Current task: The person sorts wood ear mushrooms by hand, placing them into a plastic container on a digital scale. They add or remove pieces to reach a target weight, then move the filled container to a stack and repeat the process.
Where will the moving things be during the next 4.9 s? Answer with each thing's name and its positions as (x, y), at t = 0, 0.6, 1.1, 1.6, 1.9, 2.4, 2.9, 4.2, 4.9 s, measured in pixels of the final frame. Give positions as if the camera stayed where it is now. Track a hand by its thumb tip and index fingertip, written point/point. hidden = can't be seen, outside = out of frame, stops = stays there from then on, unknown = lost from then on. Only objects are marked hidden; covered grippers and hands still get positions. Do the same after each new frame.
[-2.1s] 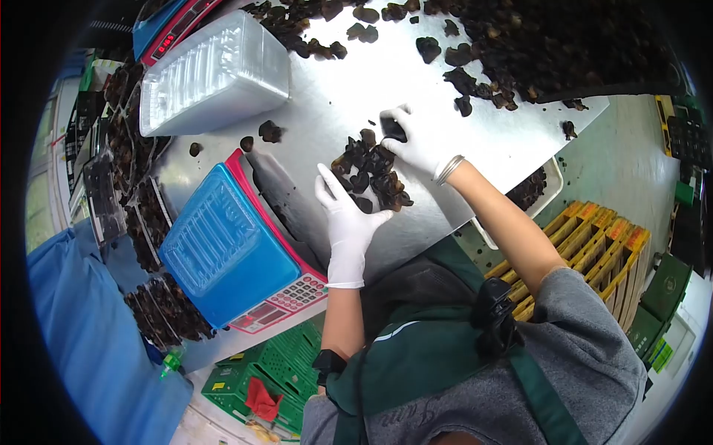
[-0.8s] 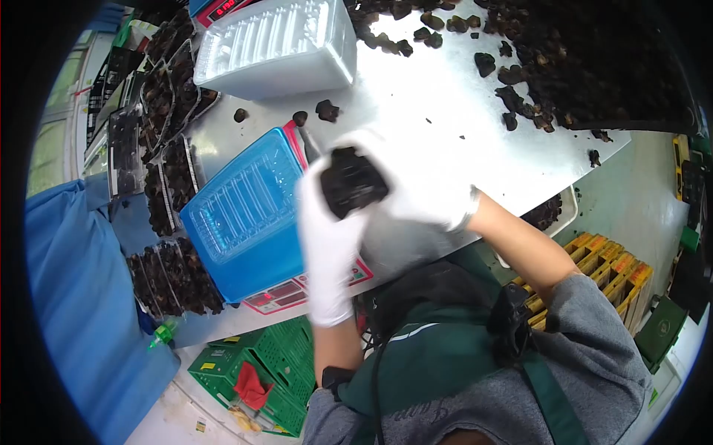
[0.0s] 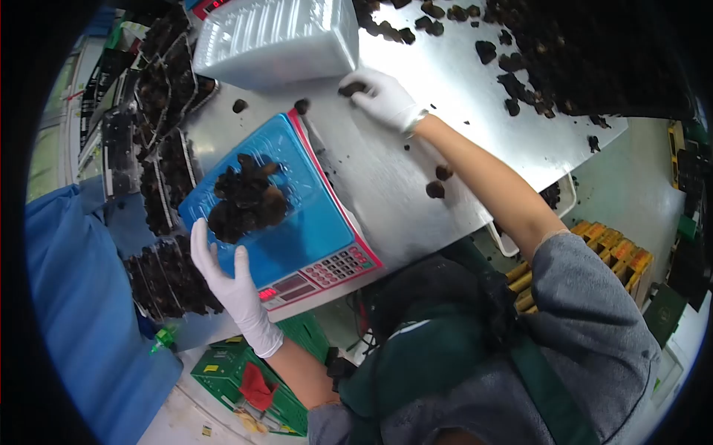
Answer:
loose pile of wood ear mushrooms: hidden hidden hidden hidden hidden hidden hidden (467, 99) (423, 112)
left hand: (239, 251)/(201, 220) (278, 277)/(254, 255) (293, 289)/(273, 269) (418, 193)/(392, 170) (418, 191)/(395, 169) (417, 189)/(397, 166) (458, 159)/(431, 124) (439, 105)/(413, 86) (442, 106)/(403, 83)
right hand: (356, 94)/(342, 84) (421, 165)/(416, 158) (354, 146)/(343, 123) (454, 139)/(459, 112) (303, 114)/(297, 105) (552, 164)/(555, 157) (497, 87)/(499, 81) (461, 143)/(466, 108) (461, 128)/(464, 102)

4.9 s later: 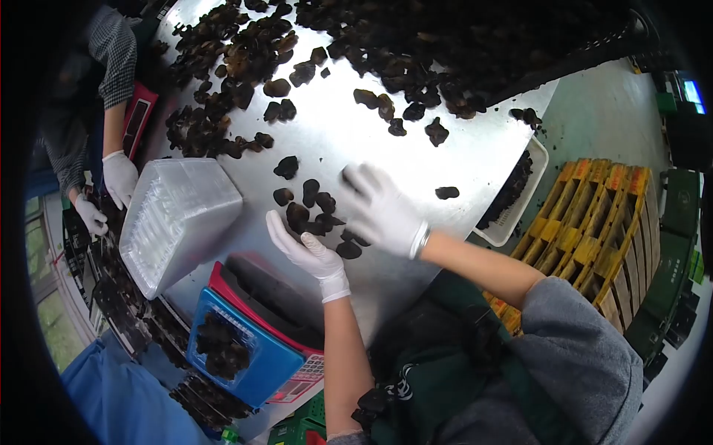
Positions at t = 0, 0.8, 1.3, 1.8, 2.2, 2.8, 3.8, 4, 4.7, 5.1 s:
loose pile of wood ear mushrooms: (315, 211) (327, 219) stops
left hand: (306, 232)/(271, 214) (311, 293)/(287, 281) (313, 253)/(285, 243) (317, 249)/(289, 239) stops
right hand: (349, 220)/(342, 187) (522, 174)/(529, 157) (341, 64)/(352, 29) (424, 87)/(436, 53) (404, 112)/(414, 75) (403, 172)/(407, 141) (396, 143)/(390, 134) (365, 176)/(356, 158) (374, 180)/(382, 150) (519, 161)/(529, 151)

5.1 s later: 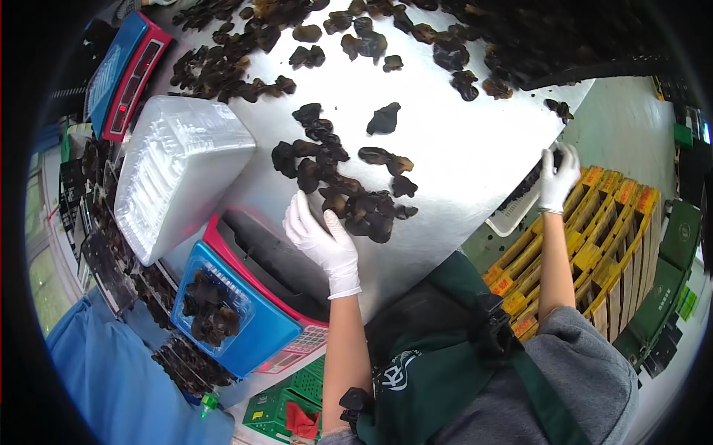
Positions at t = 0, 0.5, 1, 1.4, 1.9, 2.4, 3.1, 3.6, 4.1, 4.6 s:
loose pile of wood ear mushrooms: (343, 184) (325, 183) (333, 193) (333, 193) (333, 193) (346, 196) (361, 160) (357, 153) (346, 195) (350, 204)
left hand: (330, 208)/(301, 192) (325, 214)/(281, 205) (326, 213)/(286, 200) (326, 212)/(287, 198) (323, 215)/(285, 201) (330, 170)/(312, 142) (331, 108)/(314, 82) (344, 90)/(349, 78) (308, 241)/(278, 232) (377, 236)/(303, 204)
right hand: (547, 152)/(558, 143) (318, 189)/(307, 157) (380, 35)/(371, 20) (417, 135)/(415, 95) (334, 133)/(341, 127) (568, 192)/(576, 166) (395, 92)/(383, 61) (384, 168)/(370, 133) (314, 99)/(308, 67) (399, 198)/(328, 173)

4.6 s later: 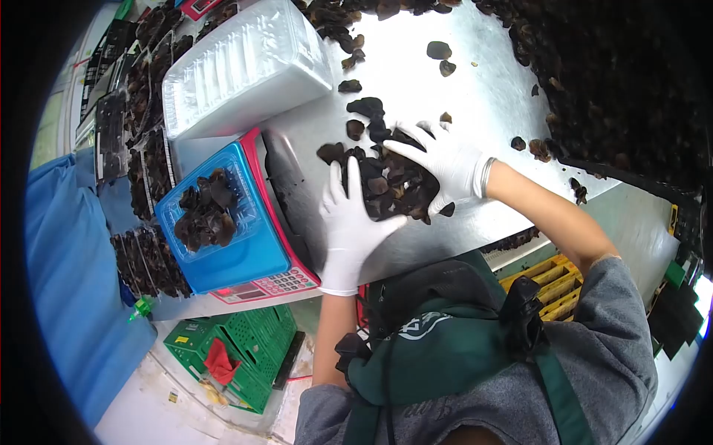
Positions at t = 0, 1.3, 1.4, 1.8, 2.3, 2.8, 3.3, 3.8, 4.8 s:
loose pile of wood ear mushrooms: (390, 178) (237, 256) (237, 256) (237, 256) (237, 256) (237, 256) (237, 256) (396, 193) (450, 77)
clear plastic tray: hidden hidden hidden (203, 82) (217, 75) (226, 70) (437, 107) (444, 85) (444, 85)
left hand: (397, 216)/(353, 158) (364, 250)/(321, 223) (358, 251)/(311, 222) (354, 252)/(314, 218) (390, 239)/(361, 205) (393, 231)/(374, 202) (333, 204)/(327, 184) (368, 204)/(349, 146) (418, 107)/(433, 56)
right hand: (431, 193)/(388, 144) (186, 241)/(175, 218) (167, 249)/(150, 220) (240, 96)/(243, 85) (249, 91)/(251, 80) (240, 89)/(249, 81) (468, 101)/(468, 99) (423, 212)/(422, 152) (479, 110)/(472, 68)

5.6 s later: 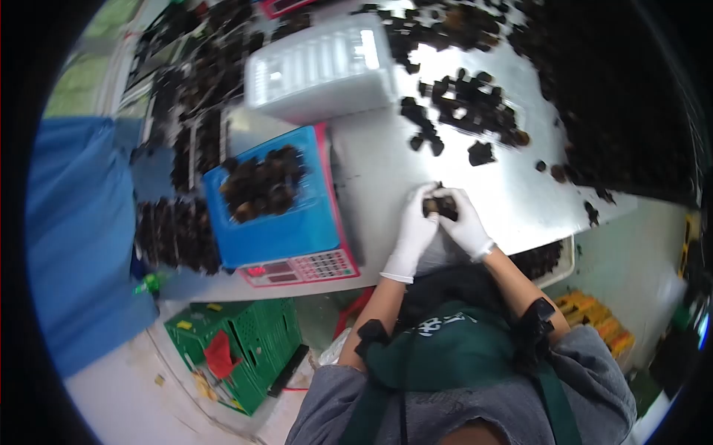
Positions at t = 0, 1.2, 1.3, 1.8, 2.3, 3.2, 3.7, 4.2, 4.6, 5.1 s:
small handful of wood ear mushrooms: (422, 126) (422, 126) (422, 126) (422, 126) (422, 126) (444, 175) (443, 193) (492, 101) hidden hidden
left hand: (431, 211)/(432, 185) (263, 223)/(251, 213) (343, 232)/(336, 209) (418, 271)/(416, 239) (424, 222)/(422, 201) (418, 184)/(423, 137) (443, 193)/(452, 171) (487, 109)/(491, 84) (416, 187)/(419, 174) (395, 253)/(396, 231)
right hand: (439, 216)/(436, 194) (349, 188)/(342, 160) (372, 199)/(355, 193) (490, 143)/(486, 132) (527, 118)/(531, 105) (467, 189)/(477, 143) (464, 199)/(456, 175) (524, 123)/(522, 95) (450, 229)/(441, 219) (426, 136)/(419, 108)

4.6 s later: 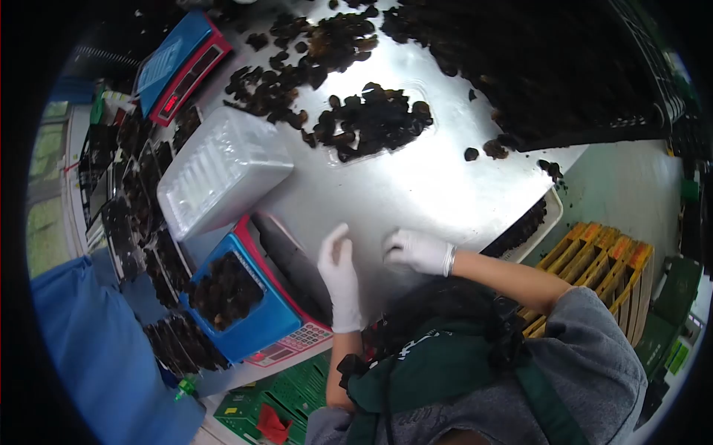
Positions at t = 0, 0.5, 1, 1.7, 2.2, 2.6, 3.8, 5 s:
wood ear mushroom piece: hidden hidden hidden hidden (187, 291) (188, 311) (430, 300) hidden
left hand: (346, 243)/(345, 229) (343, 322)/(336, 303) (208, 351)/(188, 343) (179, 316)/(168, 309) (190, 294)/(183, 285) (194, 311)/(179, 304) (359, 375)/(348, 348) (333, 355)/(330, 345)
right hand: (401, 261)/(387, 257) (330, 193)/(309, 173) (235, 307)/(210, 281) (233, 322)/(226, 298) (314, 331)/(313, 317) (312, 334)/(310, 320) (445, 294)/(431, 279) (208, 334)/(203, 338)

